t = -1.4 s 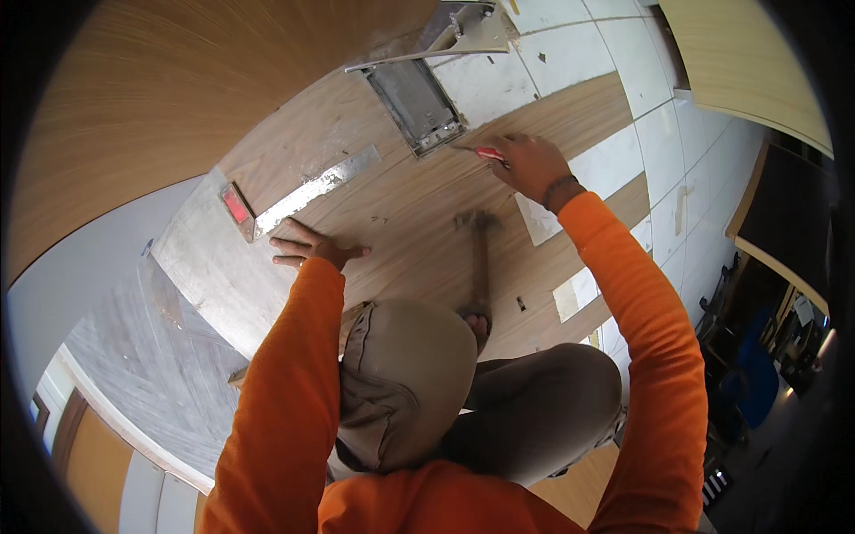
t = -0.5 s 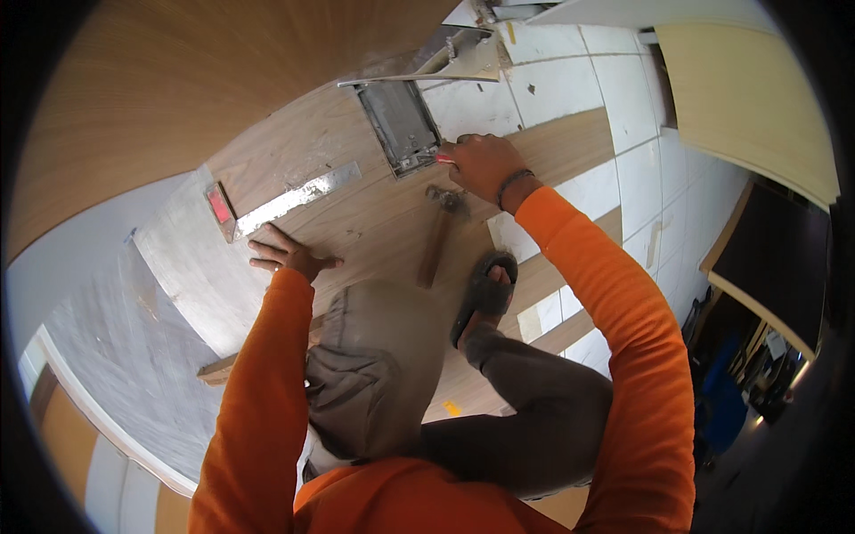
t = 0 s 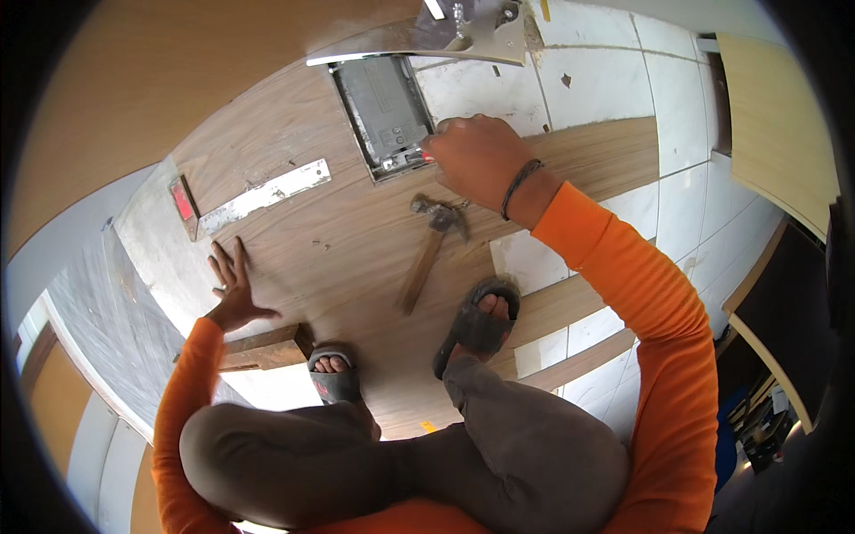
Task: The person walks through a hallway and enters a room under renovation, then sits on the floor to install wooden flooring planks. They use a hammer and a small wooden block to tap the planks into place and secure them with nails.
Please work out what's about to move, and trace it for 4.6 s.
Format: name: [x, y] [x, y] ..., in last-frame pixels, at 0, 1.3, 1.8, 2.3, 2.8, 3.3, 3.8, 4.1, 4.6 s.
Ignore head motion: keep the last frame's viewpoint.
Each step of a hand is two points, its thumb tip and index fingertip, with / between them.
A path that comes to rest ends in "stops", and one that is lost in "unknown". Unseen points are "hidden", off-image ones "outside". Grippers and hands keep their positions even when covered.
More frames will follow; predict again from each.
screwdriver with red and white handle: [426, 156] hidden [466, 179] hidden hidden hidden hidden [413, 150] [412, 147]
right hand: [444, 165]/[437, 151] [412, 148]/[406, 150] [478, 183]/[468, 168] [443, 163]/[437, 162] [431, 161]/[429, 162] [396, 148]/[394, 151] [407, 147]/[408, 148] [421, 140]/[427, 139] [420, 141]/[425, 135]

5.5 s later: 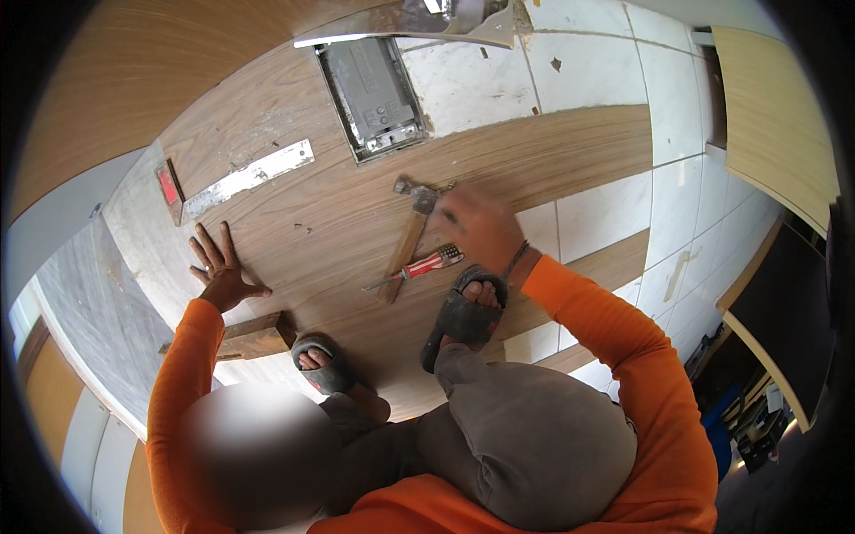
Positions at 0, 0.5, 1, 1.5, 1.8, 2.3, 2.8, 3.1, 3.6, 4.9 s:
right hand: [438, 228]/[441, 209] [429, 166]/[434, 157] [400, 135]/[405, 137] [401, 131]/[404, 133] [398, 124]/[411, 125] [398, 124]/[397, 127] [399, 125]/[385, 117] [406, 126]/[401, 126] [406, 128]/[401, 130] [411, 117]/[403, 119]

